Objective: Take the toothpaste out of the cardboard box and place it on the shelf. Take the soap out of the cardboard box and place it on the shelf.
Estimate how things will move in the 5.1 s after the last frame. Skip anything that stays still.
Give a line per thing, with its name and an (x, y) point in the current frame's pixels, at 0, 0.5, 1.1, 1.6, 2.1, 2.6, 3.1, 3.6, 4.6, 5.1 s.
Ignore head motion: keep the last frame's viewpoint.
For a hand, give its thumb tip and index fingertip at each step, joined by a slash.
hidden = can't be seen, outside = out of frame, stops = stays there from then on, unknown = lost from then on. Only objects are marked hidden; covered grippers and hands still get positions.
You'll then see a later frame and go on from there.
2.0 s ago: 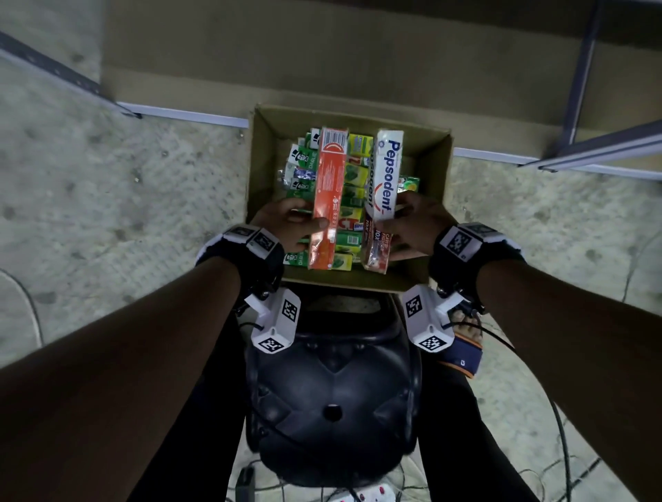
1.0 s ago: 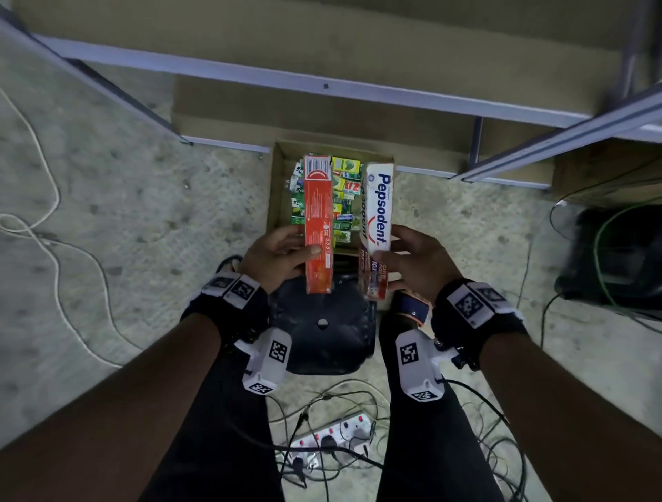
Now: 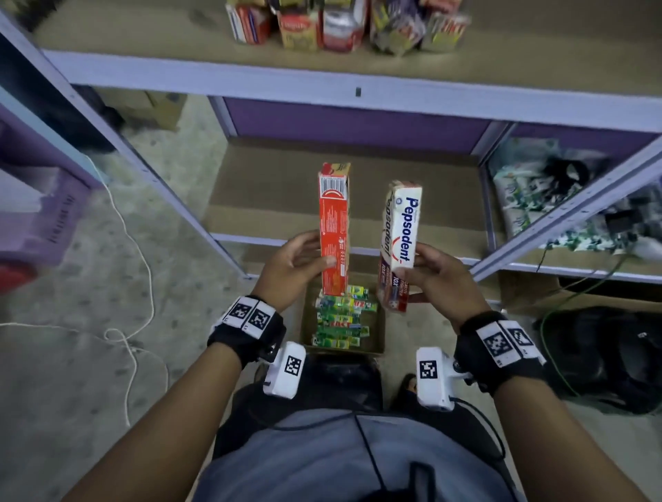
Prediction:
red and yellow Colgate toothpaste box: (334, 230) (321, 121) outside outside outside outside outside outside stops
white and red Pepsodent toothpaste pack: (399, 245) (416, 132) outside outside outside outside outside outside stops
left hand: (336, 258)/(327, 233) (319, 141)/(310, 110) outside outside outside outside outside (329, 18)/(327, 14) (341, 295)/(339, 302) (333, 293)/(332, 298)
right hand: (397, 272)/(395, 246) (413, 155)/(418, 118) outside outside outside outside outside (406, 58)/(422, 60) (379, 303)/(380, 310) (375, 303)/(375, 317)

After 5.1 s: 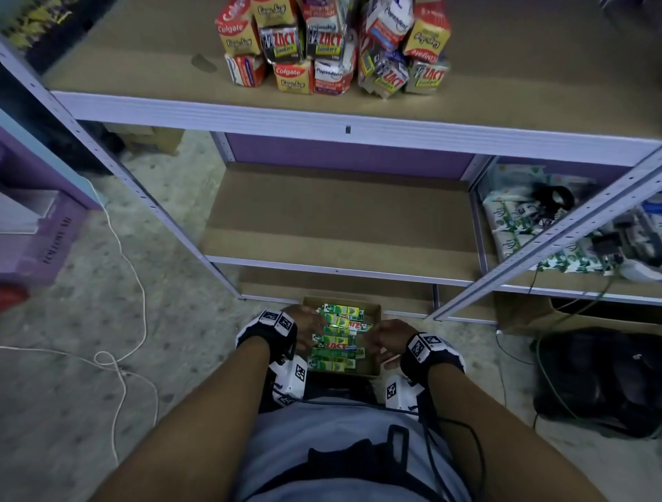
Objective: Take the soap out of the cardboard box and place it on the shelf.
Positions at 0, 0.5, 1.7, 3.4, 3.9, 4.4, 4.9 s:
right hand: (368, 326)/(368, 340) (357, 323)/(359, 325) (356, 326)/(353, 327) unknown

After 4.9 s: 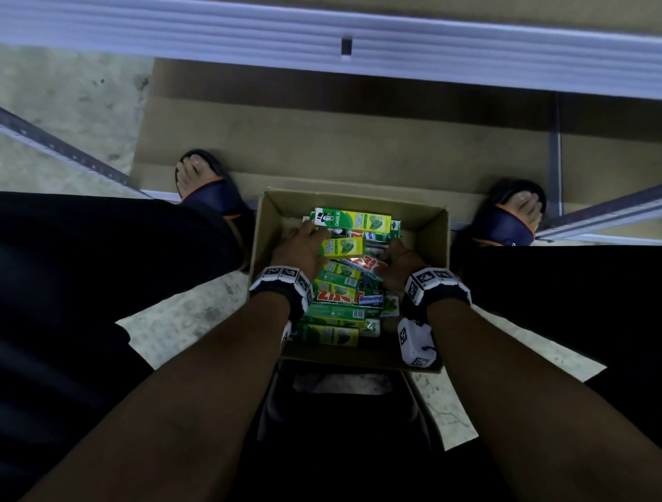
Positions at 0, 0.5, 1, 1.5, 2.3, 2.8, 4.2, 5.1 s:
green and yellow Darlie toothpaste box: (337, 247) (337, 243) (323, 248) (324, 246) (326, 256) (325, 257) (299, 149) outside
green Zact toothpaste pack: (366, 265) (367, 273) (367, 273) (372, 267) (368, 268) (369, 270) (495, 206) outside
left hand: (323, 258)/(327, 232) (324, 255)/(323, 229) (321, 257)/(311, 252) (323, 254)/(310, 250) (330, 264)/(316, 258) (326, 266)/(313, 261) (320, 112)/(287, 90) outside
right hand: (369, 267)/(388, 253) (370, 267)/(382, 271) (373, 281)/(393, 289) (372, 279)/(382, 280) (348, 267)/(368, 265) (351, 281)/(369, 279) (425, 209)/(488, 126) outside

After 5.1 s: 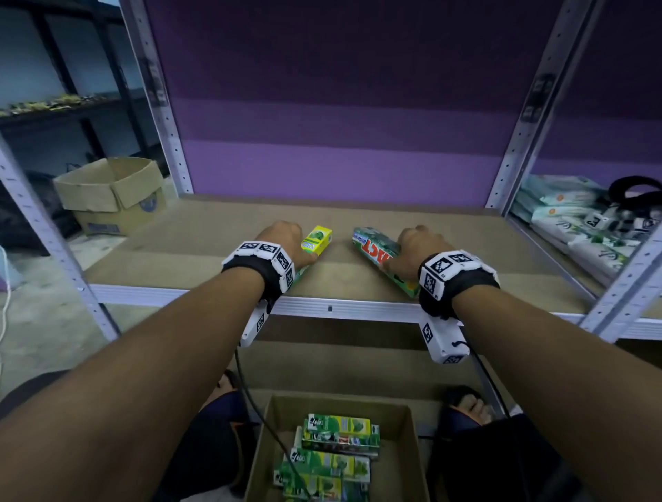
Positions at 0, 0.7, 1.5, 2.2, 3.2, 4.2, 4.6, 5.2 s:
green and yellow Darlie toothpaste box: (310, 248) (313, 247) (305, 269) stops
green Zact toothpaste pack: (383, 258) (375, 252) (384, 290) stops
green and yellow Darlie toothpaste box: (338, 424) (338, 424) (338, 424) (338, 424) (341, 423) (336, 431) (330, 434) (312, 433)
left hand: (311, 255)/(295, 248) (316, 253)/(304, 241) (327, 288)/(329, 266) (322, 379)/(321, 374) (318, 443)/(317, 412) (319, 444)/(316, 425) (315, 450)/(312, 433) (305, 449)/(298, 458)
right hand: (384, 262)/(406, 246) (371, 266)/(396, 244) (392, 301)/(391, 275) (374, 393)/(369, 383) (358, 458)/(373, 418) (358, 463)/(364, 433) (361, 456)/(365, 430) (369, 455)/(383, 450)

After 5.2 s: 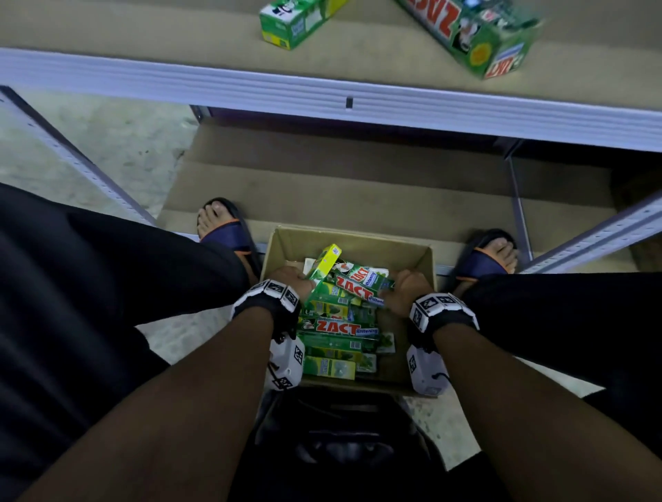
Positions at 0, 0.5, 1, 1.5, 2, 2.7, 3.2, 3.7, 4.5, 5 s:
green and yellow Darlie toothpaste box: (322, 267) (321, 268) (321, 279) (322, 278) (323, 278) (325, 261) (325, 199) outside outside outside
green Zact toothpaste pack: (358, 283) (373, 293) (361, 294) (359, 295) (358, 295) (367, 283) (392, 224) (410, 33) (369, 15) (367, 7)
left hand: (314, 281)/(306, 287) (316, 282)/(303, 280) (315, 291)/(304, 292) (320, 295)/(316, 297) (322, 291)/(316, 293) (327, 281)/(317, 269) (327, 223)/(309, 206) outside (275, 6)/outside (279, 1)/outside
right hand: (380, 289)/(395, 285) (392, 299)/(389, 305) (370, 304)/(369, 300) (354, 293)/(364, 309) (353, 300)/(360, 303) (367, 299)/(373, 281) (394, 246)/(397, 219) (400, 67)/(425, 55) (339, 2)/outside outside

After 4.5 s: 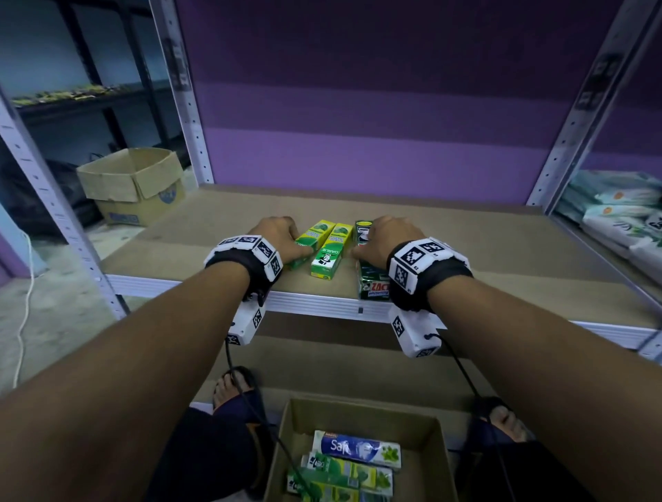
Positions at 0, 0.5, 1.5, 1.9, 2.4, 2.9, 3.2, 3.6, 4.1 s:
green and yellow Darlie toothpaste box: (309, 241) (311, 240) (315, 256) (315, 256) (315, 256) (315, 256) hidden hidden hidden
left hand: (311, 251)/(295, 241) (314, 249)/(297, 238) (344, 310)/(346, 289) (346, 370)/(344, 352) (336, 423)/(336, 424) (327, 463)/(328, 460) (327, 481)/(327, 478) (328, 501)/(330, 496) outside
right hand: (350, 252)/(375, 241) (346, 241)/(370, 240) (407, 334)/(399, 305) (400, 390)/(394, 365) (388, 444)/(384, 432) (385, 489)/(381, 484) (364, 493)/(365, 476) (353, 489)/(354, 477) (385, 492)/(384, 484)

